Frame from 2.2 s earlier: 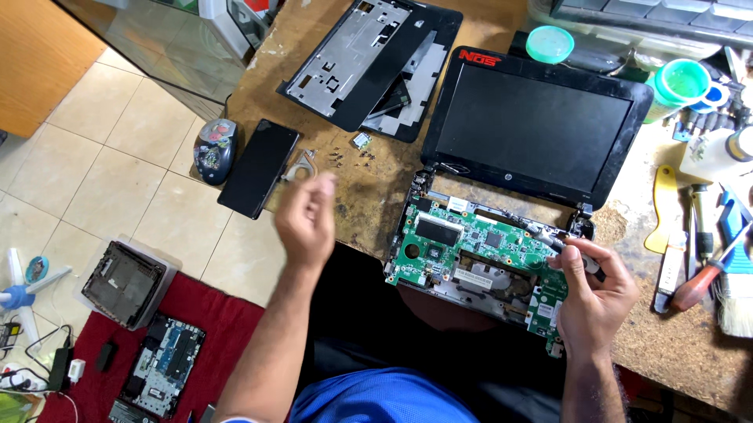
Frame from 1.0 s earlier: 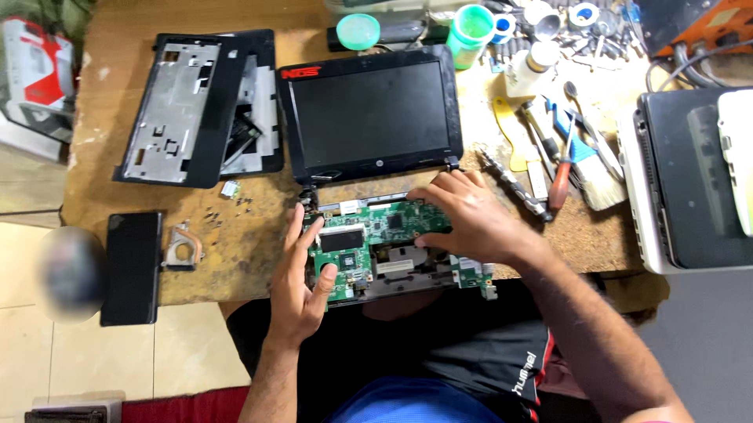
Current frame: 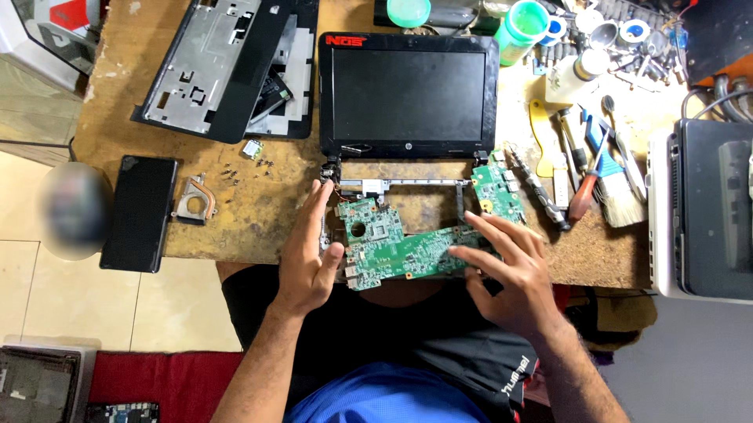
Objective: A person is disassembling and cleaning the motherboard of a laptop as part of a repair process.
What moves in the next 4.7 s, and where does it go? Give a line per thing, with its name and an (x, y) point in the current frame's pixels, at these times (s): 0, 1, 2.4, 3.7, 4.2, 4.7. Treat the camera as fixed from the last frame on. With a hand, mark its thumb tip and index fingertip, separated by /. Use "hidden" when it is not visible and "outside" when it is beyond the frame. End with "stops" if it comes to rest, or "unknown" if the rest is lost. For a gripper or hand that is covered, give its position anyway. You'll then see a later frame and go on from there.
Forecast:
green laptop motherboard: (424, 247) (407, 243) (416, 242) stops
red-handled screwdriver: (589, 182) (589, 182) (577, 176) (562, 180) stops
left hand: (341, 250)/(326, 187) (365, 243)/(351, 195) (356, 240)/(356, 194) (357, 240)/(357, 194) (351, 244)/(346, 193) (358, 239)/(354, 193)
right hand: (470, 268)/(453, 253) (435, 271)/(429, 243) (572, 194)/(575, 179) (462, 262)/(477, 229) (449, 265)/(445, 226) (453, 266)/(464, 229)

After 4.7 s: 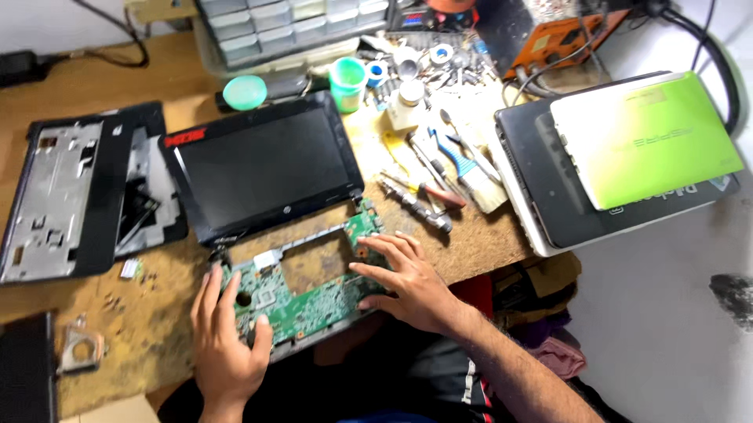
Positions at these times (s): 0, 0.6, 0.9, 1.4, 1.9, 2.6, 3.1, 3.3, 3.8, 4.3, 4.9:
white toothbrush: (468, 146) (458, 122) (449, 123) (442, 123) (439, 123) (409, 253) (358, 299) (330, 321) (308, 327) (292, 304) (279, 298)
left hand: (258, 316)/(237, 275) (259, 316)/(235, 274) (258, 316)/(235, 275) (258, 316)/(236, 274) (258, 316)/(237, 275) (276, 311)/(247, 277) (270, 310)/(248, 277) (261, 312)/(250, 278) (240, 323)/(242, 292) (234, 325)/(221, 280) (247, 347)/(218, 282)
right hand: (358, 304)/(351, 268) (474, 142)/(475, 141) (444, 122)/(446, 108) (444, 130)/(442, 128) (444, 134)/(443, 128) (420, 269)/(415, 253) (382, 305)/(373, 301) (354, 323)/(343, 324) (330, 318)/(324, 320) (320, 293)/(305, 299) (304, 297)/(293, 299)

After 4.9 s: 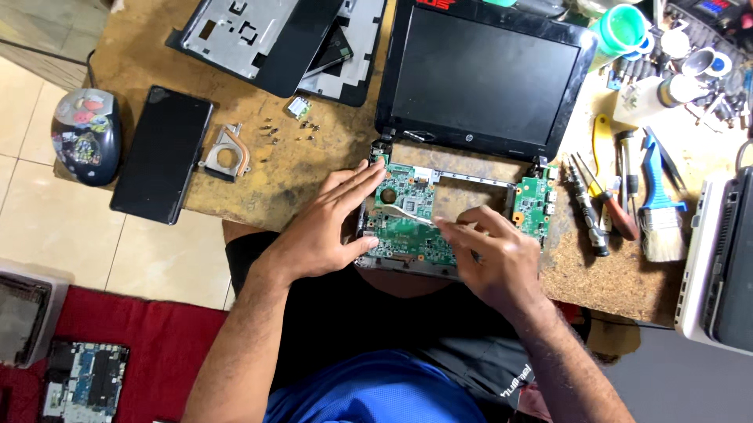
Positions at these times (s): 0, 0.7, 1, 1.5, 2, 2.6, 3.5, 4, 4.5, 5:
white toothbrush: (426, 220) (427, 191) (422, 187) (469, 221) (702, 134) (706, 131) (552, 256) (510, 260) (580, 238) (678, 128)
left hand: (374, 246)/(387, 171) (372, 244)/(380, 161) (373, 251)/(379, 161) (375, 247)/(391, 179) (381, 245)/(397, 179) (375, 242)/(394, 180) (375, 242)/(398, 193) stops
right hand: (450, 234)/(439, 229) (457, 203)/(444, 206) (443, 196)/(427, 199) (492, 233)/(478, 232) (709, 147)/(703, 138) (701, 154)/(705, 144) (568, 268)/(565, 263) (527, 267)/(521, 263) (592, 250)/(589, 247) (675, 142)/(672, 135)

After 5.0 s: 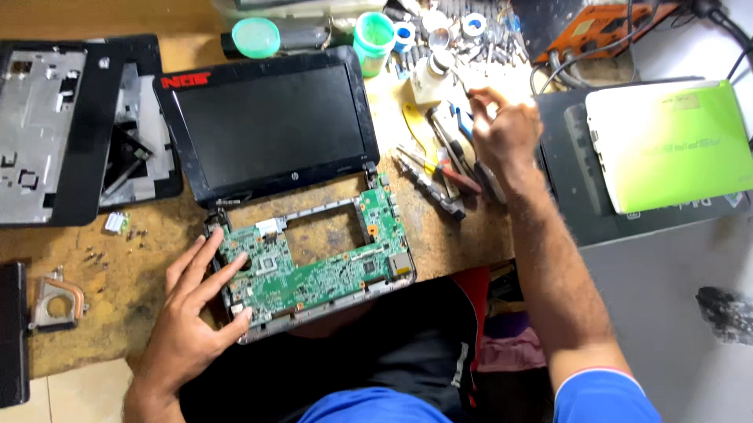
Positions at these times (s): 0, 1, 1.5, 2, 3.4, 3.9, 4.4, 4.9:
white toothbrush: (466, 88) (384, 259) (372, 264) (403, 257) (288, 289) (300, 253) (283, 237) (315, 250)
left hand: (246, 311)/(246, 255) (242, 308)/(239, 253) (242, 308)/(239, 254) (245, 308)/(240, 253) (239, 320)/(230, 250) (239, 322)/(223, 247) (239, 324)/(218, 241) (239, 321)/(219, 240)
right hand: (469, 100)/(466, 95) (397, 263)/(394, 255) (385, 266)/(381, 265) (415, 260)/(412, 256) (308, 285)/(299, 293) (317, 250)/(318, 253) (303, 237)/(294, 239) (333, 251)/(330, 253)

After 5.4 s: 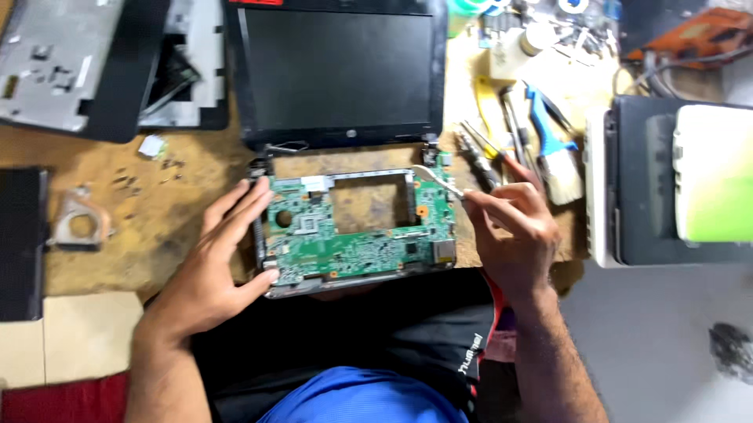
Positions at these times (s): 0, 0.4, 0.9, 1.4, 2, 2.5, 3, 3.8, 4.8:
white toothbrush: (453, 189) (457, 217) (571, 72) (552, 68) (471, 197) (528, 136) (553, 68) (476, 211) (351, 267)
left hand: (273, 276)/(272, 192) (276, 279)/(277, 195) (278, 278)/(279, 196) (279, 279)/(280, 201) (275, 278)/(282, 201) (277, 278)/(283, 204) (276, 275)/(282, 198) stops
right hand: (468, 198)/(468, 196) (463, 228)/(468, 220) (581, 89)/(576, 90) (557, 79)/(558, 77) (479, 207)/(482, 205) (530, 151)/(535, 145) (559, 76)/(558, 76) (481, 217)/(480, 214) (372, 260)/(363, 265)

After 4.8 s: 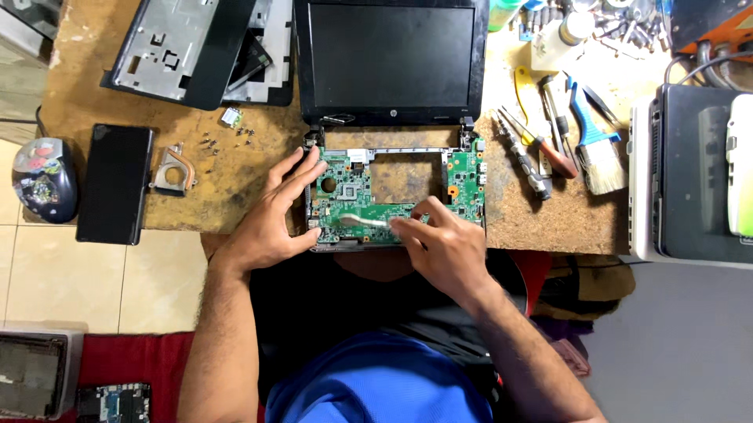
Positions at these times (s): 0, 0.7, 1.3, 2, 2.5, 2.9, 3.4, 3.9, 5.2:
green laptop motherboard: (395, 214) (395, 214) (399, 215) (405, 211) (385, 172) (413, 161) (406, 106) (415, 185) (411, 184)
black and silver screwdriver: (522, 160) (522, 160) (522, 160) (522, 160) (522, 160) (522, 160) (522, 160) hidden (481, 152)
white toothbrush: (382, 223) (587, 127) (572, 135) (572, 135) hidden hidden hidden hidden hidden
left hand: (317, 237)/(327, 165) (323, 242)/(333, 170) (320, 238)/(327, 163) (326, 258)/(300, 156) (327, 251)/(302, 159) (330, 252)/(300, 170) (329, 252)/(302, 159) (330, 259)/(304, 158) (332, 255)/(314, 170)
right hand: (403, 227)/(394, 230) (600, 162)/(595, 146) (406, 244)/(407, 206) (398, 250)/(390, 204) (436, 196)/(400, 165) (407, 134)/(398, 133) (448, 94)/(395, 89) (405, 153)/(387, 153) (459, 185)/(482, 140)

